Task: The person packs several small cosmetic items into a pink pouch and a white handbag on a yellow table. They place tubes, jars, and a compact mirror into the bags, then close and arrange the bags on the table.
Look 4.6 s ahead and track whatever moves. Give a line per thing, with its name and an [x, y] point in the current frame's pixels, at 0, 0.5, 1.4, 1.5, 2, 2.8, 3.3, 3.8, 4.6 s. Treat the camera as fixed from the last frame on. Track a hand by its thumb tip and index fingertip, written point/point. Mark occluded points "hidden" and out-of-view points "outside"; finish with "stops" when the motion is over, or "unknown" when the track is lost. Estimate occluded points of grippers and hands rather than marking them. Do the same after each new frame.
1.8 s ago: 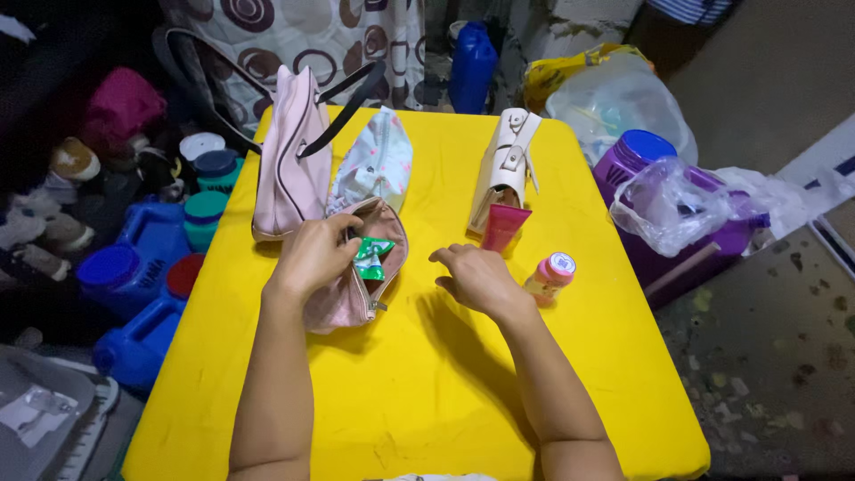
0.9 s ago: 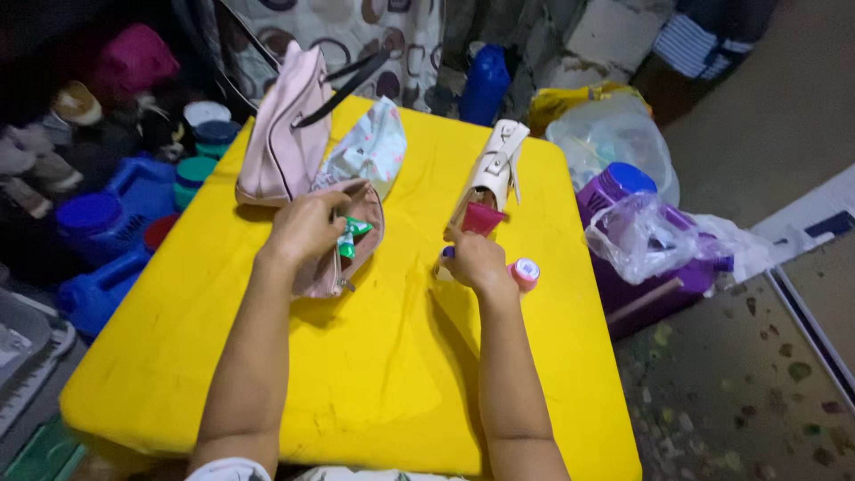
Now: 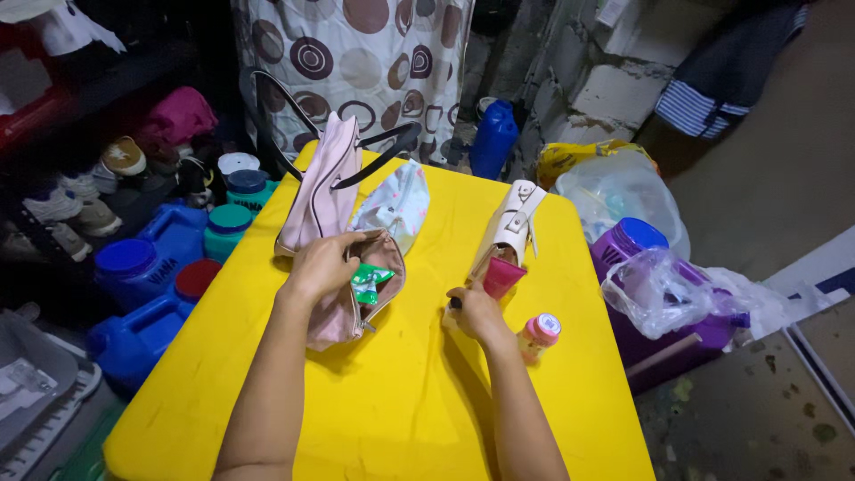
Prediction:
small jar with dark blue lid: [453, 311] [447, 299] [381, 248] [378, 256] [379, 261] [376, 254] stops
left hand: [355, 260]/[361, 236] [354, 258]/[363, 234] [363, 262]/[371, 238] [366, 261]/[375, 238] [370, 265]/[378, 242] [362, 263]/[370, 240] stops
right hand: [455, 313]/[453, 295] [448, 305]/[450, 285] [384, 267]/[396, 254] [382, 276]/[390, 265] [395, 296]/[392, 279] [401, 293]/[400, 274] [443, 272]/[447, 256] [515, 281]/[509, 263] [512, 281]/[518, 260]

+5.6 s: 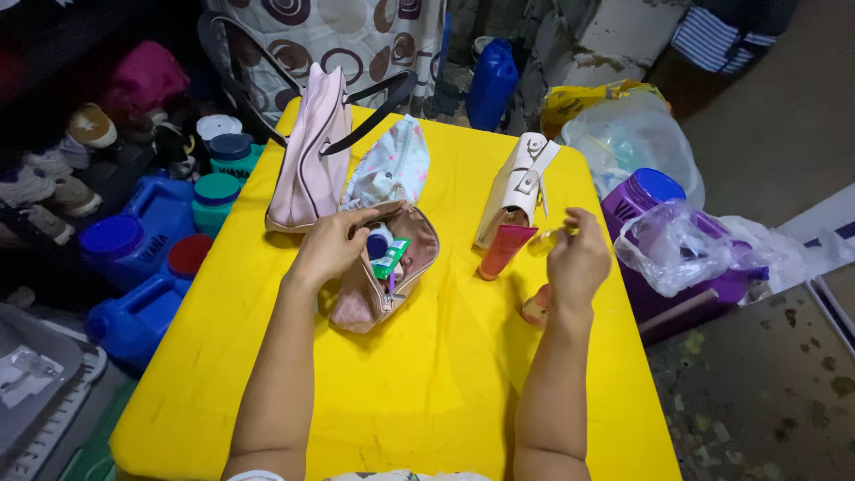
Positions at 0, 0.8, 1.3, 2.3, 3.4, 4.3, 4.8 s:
pink zippered pouch: [383, 270] [382, 269] [389, 267] [397, 266] [382, 269] [388, 269] [403, 267]
small yellow bottle: [546, 240] [396, 256] [387, 248] [387, 248] [387, 248] hidden hidden
small pink bottle with white label: [538, 307] [538, 307] [538, 307] [520, 267] [412, 245] stops
left hand: [368, 231]/[374, 211] [372, 232]/[378, 210] [375, 233]/[380, 210] [379, 235]/[385, 212] [373, 227]/[384, 205] [385, 230]/[365, 224] [408, 238]/[401, 234]
right hand: [564, 229]/[570, 211] [419, 237]/[423, 227] [438, 242]/[438, 220] [501, 261]/[510, 236] [406, 247]/[409, 227] [435, 246]/[455, 237] [427, 238]/[431, 254]

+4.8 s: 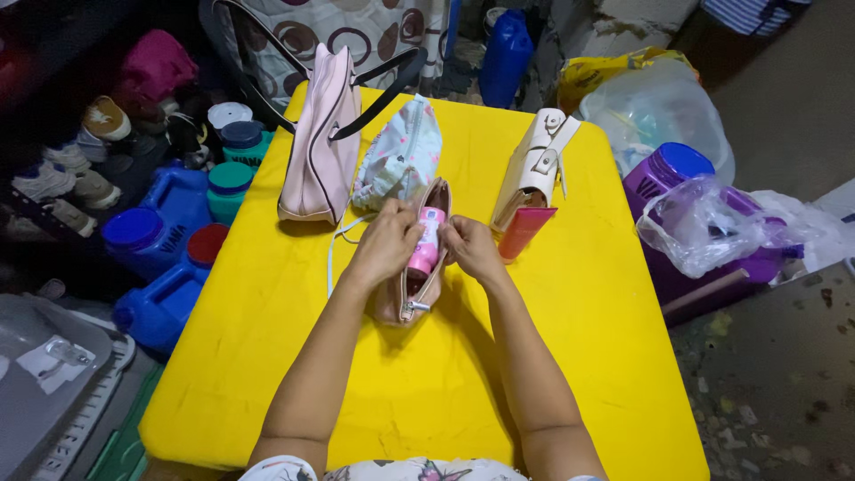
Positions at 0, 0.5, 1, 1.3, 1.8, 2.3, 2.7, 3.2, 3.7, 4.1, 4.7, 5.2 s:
pink zippered pouch: [417, 257] [420, 261] [420, 259] [420, 261] [427, 251] [432, 251] [433, 257] [438, 257] [430, 254] [438, 238] [465, 163] [464, 163]
left hand: [421, 226]/[414, 222] [426, 237]/[420, 230] [400, 228]/[401, 215] [412, 282]/[393, 241] [422, 297]/[405, 251] [416, 297]/[403, 254] [428, 297]/[409, 263] [428, 306]/[412, 282] [424, 301]/[391, 272] [419, 244]/[409, 237] [456, 176]/[448, 165] [455, 196]/[439, 176]
right hand: [441, 225]/[445, 242] [447, 220]/[447, 238] [444, 233]/[456, 227] [443, 241]/[446, 235] [424, 295]/[419, 274] [420, 279]/[421, 270] [448, 239]/[450, 233] [478, 193]/[483, 192] [464, 204]/[472, 195] [466, 213]/[479, 198] [504, 199]/[509, 191] [515, 212]/[531, 203]

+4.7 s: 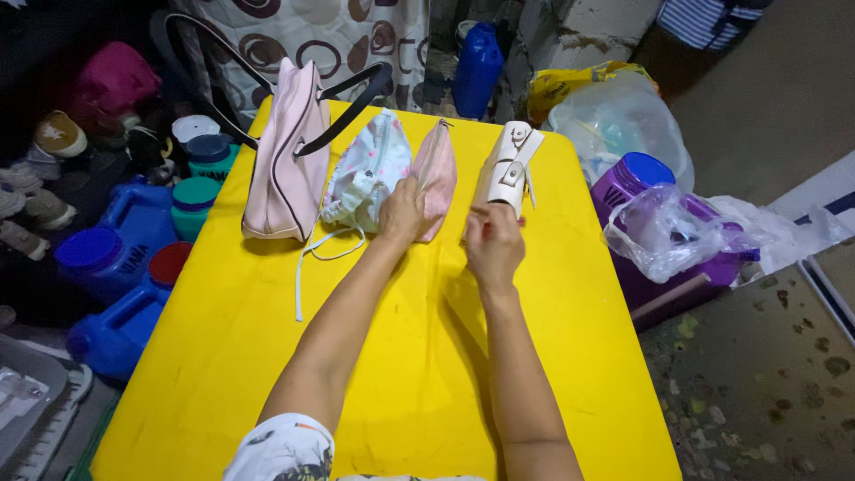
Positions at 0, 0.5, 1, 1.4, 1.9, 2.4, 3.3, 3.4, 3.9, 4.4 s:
magenta cosmetic tube: [486, 247] [484, 244] [510, 278] [498, 291] stops
white flap handbag: [506, 176] [506, 176] [506, 176] [506, 176] [487, 187] [482, 201] [477, 211] [476, 212] [481, 212] [488, 211]
left hand: [425, 194]/[417, 183] [424, 214]/[407, 195] [398, 229]/[395, 225] [427, 267]/[426, 258] [413, 264]/[412, 259] [415, 265]/[414, 260] [463, 247]/[470, 214] [458, 246]/[466, 213] [461, 245]/[471, 218] [472, 249]/[485, 225]
right hand: [471, 216]/[476, 209] [484, 229]/[499, 220] [544, 238]/[549, 241] [501, 217]/[527, 204] [502, 200]/[514, 193] [498, 215]/[503, 210] [497, 219]/[509, 216] [495, 220]/[508, 219] [504, 219]/[509, 218] [507, 200]/[499, 199]

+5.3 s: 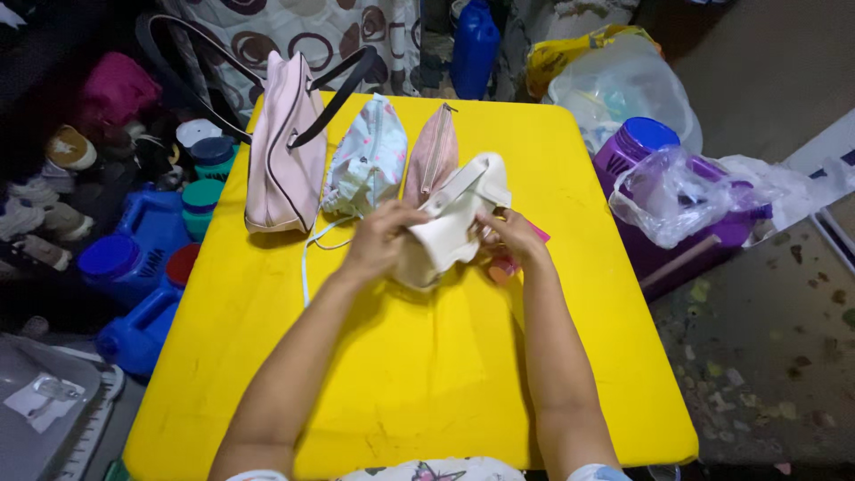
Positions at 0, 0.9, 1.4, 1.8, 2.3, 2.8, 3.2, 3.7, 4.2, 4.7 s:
white flap handbag: [452, 222] [441, 219] [441, 218] [440, 218] [443, 220] [442, 219] [445, 215] [422, 227] [415, 238] [414, 240]
light blue and white bottle: hidden hidden hidden hidden hidden hidden hidden [434, 228] [434, 228] [418, 246]
left hand: [397, 235]/[424, 219] [391, 255]/[390, 201] [385, 251]/[389, 203] [384, 251]/[387, 202] [387, 252]/[388, 205] [402, 247]/[388, 204] [401, 242]/[385, 197] [376, 190]/[362, 220] [345, 218]/[363, 226] [363, 210]/[331, 184]
right hand: [483, 217]/[487, 219] [460, 227]/[464, 233] [457, 229]/[461, 237] [457, 227]/[461, 229] [457, 229]/[460, 235] [453, 233]/[458, 223] [483, 199]/[473, 192] [449, 191]/[446, 184] [462, 218]/[464, 191] [418, 225]/[452, 210]

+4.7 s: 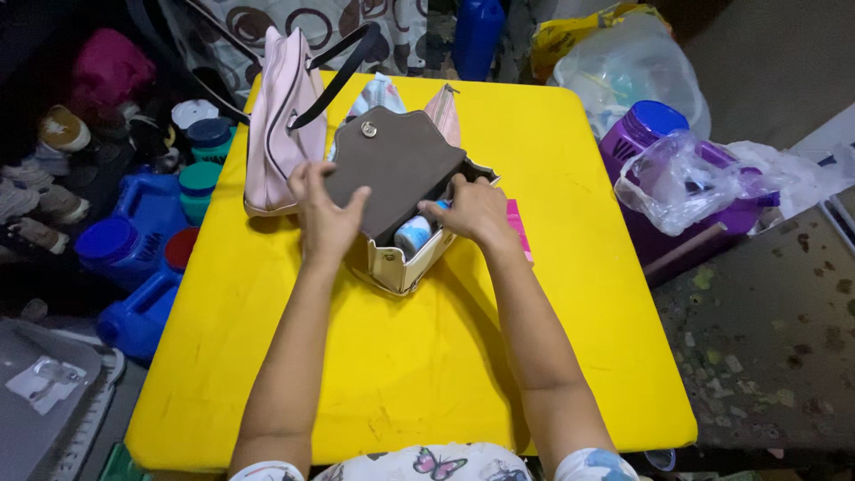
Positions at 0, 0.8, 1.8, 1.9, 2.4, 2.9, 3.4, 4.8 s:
white flap handbag: [415, 224] [412, 224] [401, 237] [399, 240] [400, 242] [398, 229] [403, 231] [405, 228]
light blue and white bottle: [419, 230] [408, 244] [492, 198] [487, 206] stops
round pink compact mirror: hidden hidden [428, 212] [428, 212] [428, 212] [428, 212] [428, 212] [493, 176]
left hand: [365, 192]/[331, 165] [347, 212]/[350, 197] [334, 224]/[334, 208] [334, 219]/[327, 202] [331, 198]/[305, 158] [320, 189]/[319, 169] [388, 226]/[340, 179] [407, 252]/[364, 200]
right hand: [420, 209]/[455, 194] [403, 242]/[431, 206] [497, 188]/[518, 173] [489, 200]/[505, 182] [467, 212]/[460, 190] [450, 226]/[451, 213] [457, 230]/[454, 215] [515, 193]/[517, 189]

